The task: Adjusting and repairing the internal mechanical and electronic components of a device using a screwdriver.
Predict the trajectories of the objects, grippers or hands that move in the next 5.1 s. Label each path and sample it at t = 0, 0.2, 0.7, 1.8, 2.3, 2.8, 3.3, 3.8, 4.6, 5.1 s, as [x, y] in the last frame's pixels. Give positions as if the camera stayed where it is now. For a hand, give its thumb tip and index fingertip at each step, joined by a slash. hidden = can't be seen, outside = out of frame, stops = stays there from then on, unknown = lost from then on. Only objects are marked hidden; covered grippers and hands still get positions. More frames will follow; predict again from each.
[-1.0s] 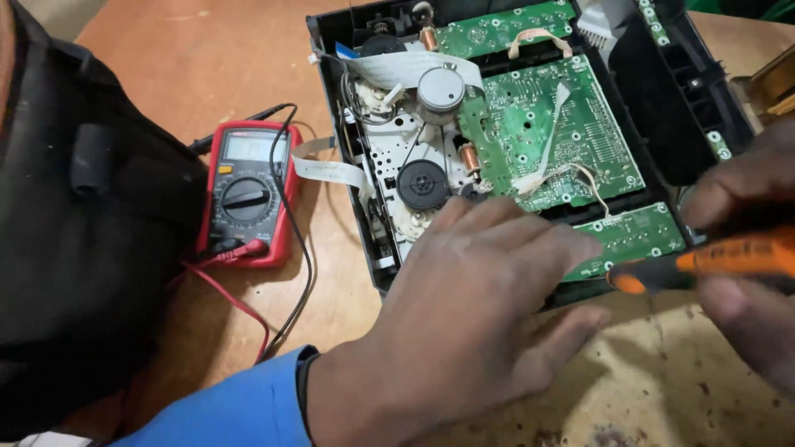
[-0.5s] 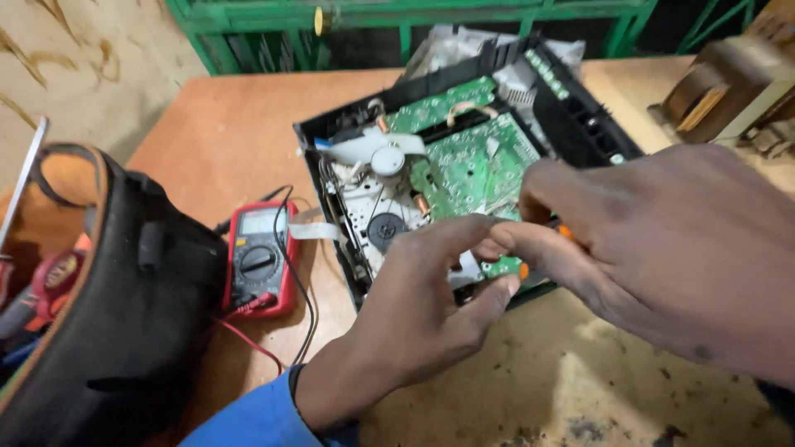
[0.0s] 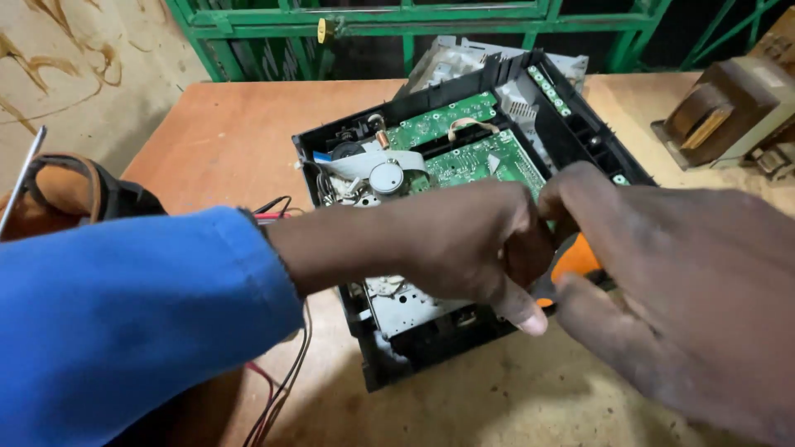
orange and black screwdriver: [569, 263] [566, 273] [608, 276] [543, 284] [545, 277] [528, 286] [535, 283] [555, 290] [542, 279] [546, 300]
left hand: [512, 318]/[506, 282] [523, 324]/[525, 292] [517, 268]/[577, 200] [511, 309]/[535, 243] [481, 350]/[543, 259] [483, 362]/[540, 267] [485, 349]/[538, 263] [485, 351]/[545, 265] [482, 349]/[545, 260] [489, 343]/[525, 285]
right hand: [525, 266]/[559, 238] [524, 291]/[534, 255] [629, 307]/[585, 234] [521, 311]/[536, 240] [495, 297]/[518, 264] [485, 292]/[476, 262] [510, 284]/[508, 267] [521, 293]/[534, 278] [525, 294]/[520, 255] [538, 308]/[525, 285]

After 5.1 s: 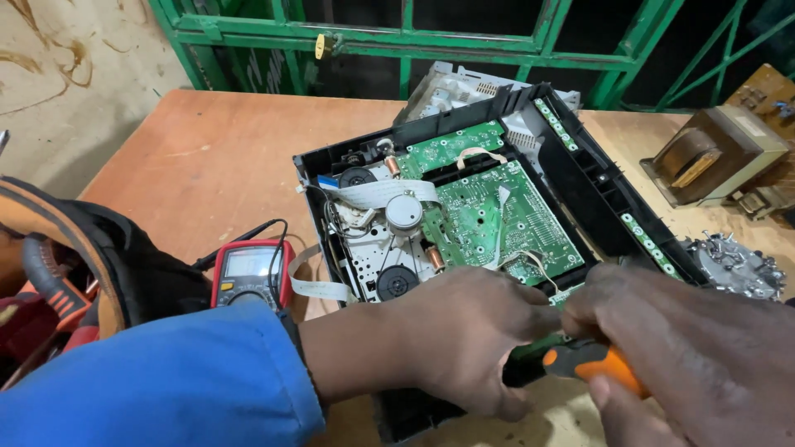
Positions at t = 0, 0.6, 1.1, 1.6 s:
orange and black screwdriver: [589, 361] [585, 366] [640, 275] [700, 175]
left hand: [528, 409]/[556, 339] [535, 391]/[509, 364] [539, 367]/[497, 361] [554, 387]/[510, 368]
right hand: [583, 372]/[560, 341] [565, 383]/[571, 335] unknown

